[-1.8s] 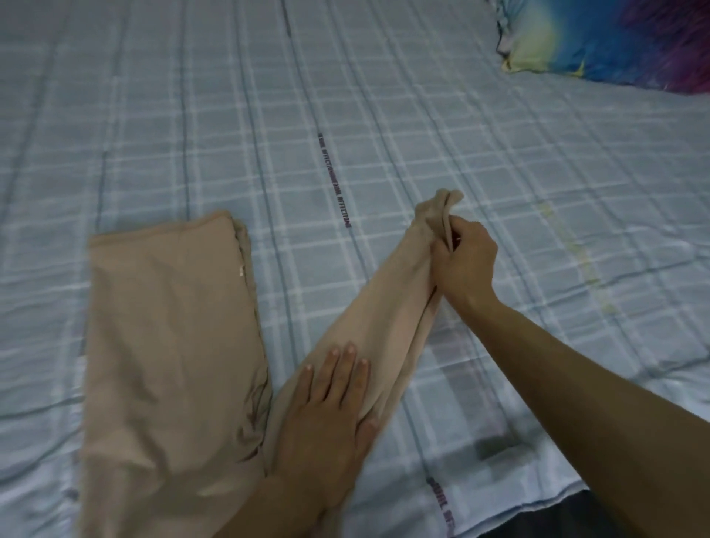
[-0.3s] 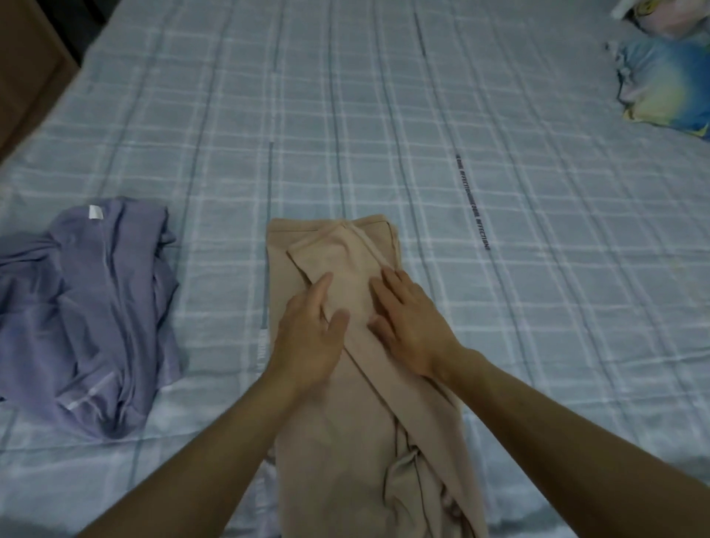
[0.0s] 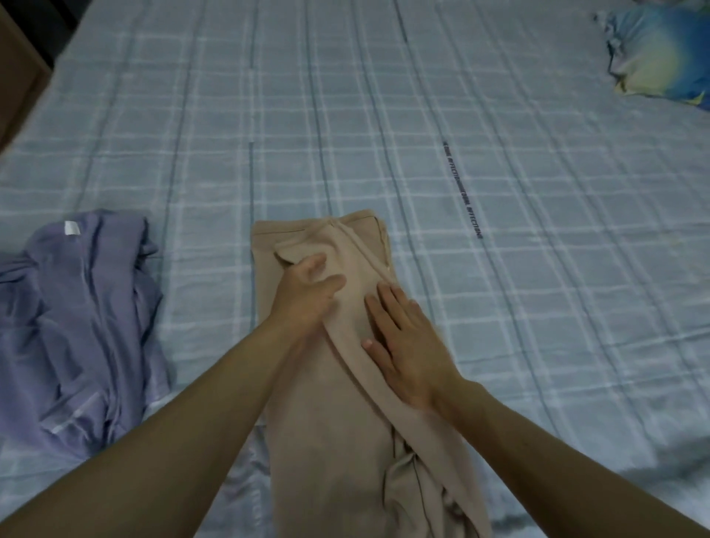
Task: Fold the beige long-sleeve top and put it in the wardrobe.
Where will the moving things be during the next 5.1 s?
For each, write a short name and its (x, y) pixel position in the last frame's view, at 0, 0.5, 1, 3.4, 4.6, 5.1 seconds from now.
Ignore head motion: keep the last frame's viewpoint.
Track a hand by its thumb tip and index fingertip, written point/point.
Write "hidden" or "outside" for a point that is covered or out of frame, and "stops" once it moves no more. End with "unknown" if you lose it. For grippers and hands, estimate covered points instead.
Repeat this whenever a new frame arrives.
beige long-sleeve top: (361, 416) (355, 407) (361, 404) (364, 433) (348, 312) (333, 311)
left hand: (342, 273)/(325, 251) (328, 274)/(316, 252) (315, 257)/(305, 228) outside (263, 250)/(265, 270) (278, 260)/(259, 237)
right hand: (366, 337)/(372, 293) (415, 458)/(452, 397) outside/(458, 479) outside (392, 209)/(385, 193) (360, 258)/(367, 261)

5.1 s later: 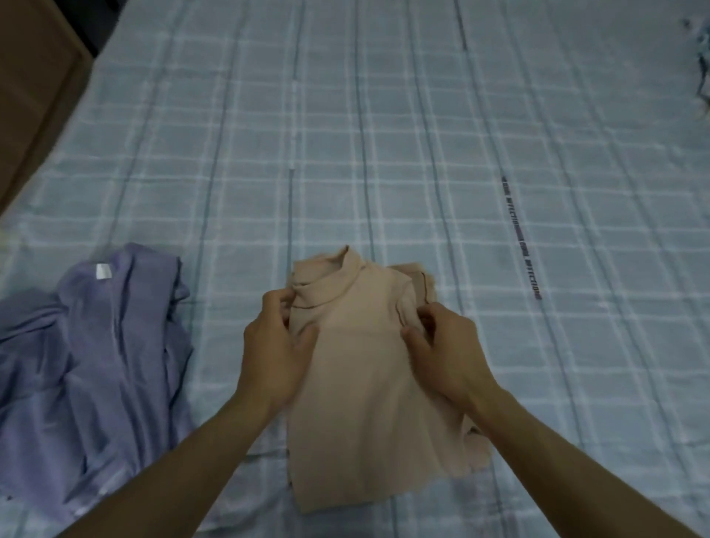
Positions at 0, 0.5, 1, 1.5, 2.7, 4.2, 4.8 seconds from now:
beige long-sleeve top: (372, 383) (373, 386) (373, 386) (373, 386) (397, 431) (378, 372) (377, 371)
left hand: (316, 322)/(297, 295) (347, 336)/(344, 293) (361, 340)/(351, 291) (369, 403)/(361, 346) (327, 405)/(327, 392) (367, 391)/(371, 348) (321, 450)/(353, 391)
right hand: (406, 327)/(413, 330) (409, 344)/(408, 312) (384, 394)/(390, 335) (401, 398)/(409, 342) (451, 403)/(450, 378) (396, 413)/(393, 357) (415, 419)/(397, 367)

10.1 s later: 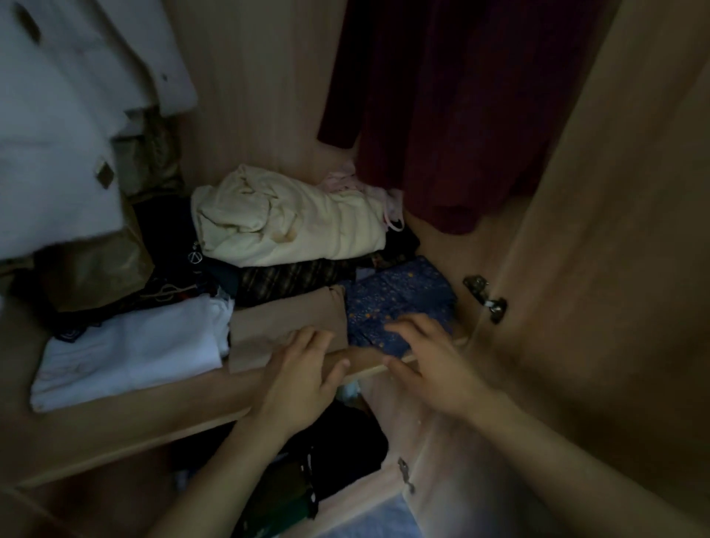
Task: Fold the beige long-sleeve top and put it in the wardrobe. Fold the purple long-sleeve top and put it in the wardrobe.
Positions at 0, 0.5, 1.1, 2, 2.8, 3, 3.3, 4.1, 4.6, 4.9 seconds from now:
left hand: (344, 358)/(332, 341) (543, 511)/(510, 447) outside outside outside outside outside outside unknown
right hand: (385, 355)/(386, 325) (575, 504)/(563, 448) outside unknown

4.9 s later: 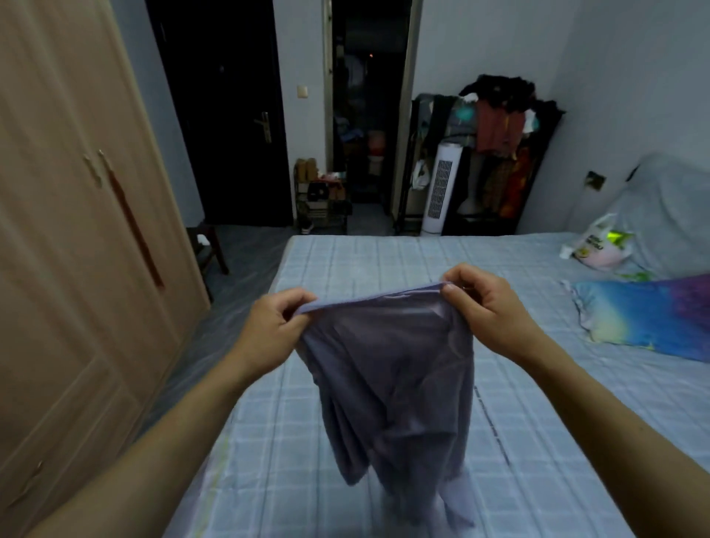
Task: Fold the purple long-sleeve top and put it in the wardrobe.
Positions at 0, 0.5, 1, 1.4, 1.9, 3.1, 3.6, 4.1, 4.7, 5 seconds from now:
purple collared top: (397, 399) (348, 402) (373, 412) (393, 398) (382, 372) (368, 409) (370, 424) (367, 399) (359, 399) (378, 281)
left hand: (319, 306)/(322, 313) (351, 295)/(356, 303) (322, 313)/(309, 317) (290, 336)/(303, 312) (301, 292)/(304, 278) (316, 308)/(317, 298) (299, 319)/(298, 315) (285, 318)/(294, 307) (314, 302)/(312, 303) (321, 192)/(324, 191)
right hand: (444, 285)/(440, 293) (408, 319)/(407, 335) (433, 282)/(431, 296) (457, 277)/(458, 288) (472, 297)/(478, 296) (456, 350)/(452, 349) (440, 346)/(454, 337) (462, 310)/(462, 311) (437, 313)/(434, 310) (454, 200)/(455, 200)

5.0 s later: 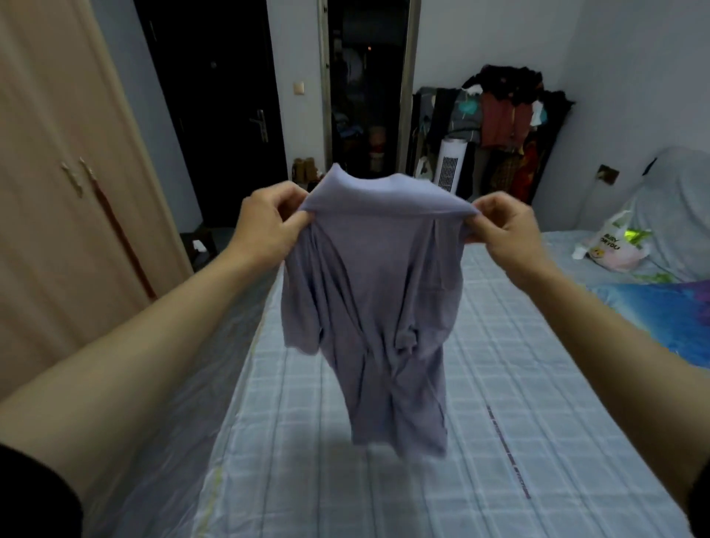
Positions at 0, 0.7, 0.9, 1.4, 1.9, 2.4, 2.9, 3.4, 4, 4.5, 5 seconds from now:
purple collared top: (379, 311) (396, 478) outside outside outside outside outside outside outside outside outside
left hand: (308, 210)/(312, 209) outside outside outside outside outside outside outside outside outside outside
right hand: (468, 215)/(470, 216) (475, 500)/(469, 499) outside outside outside outside outside outside outside outside outside

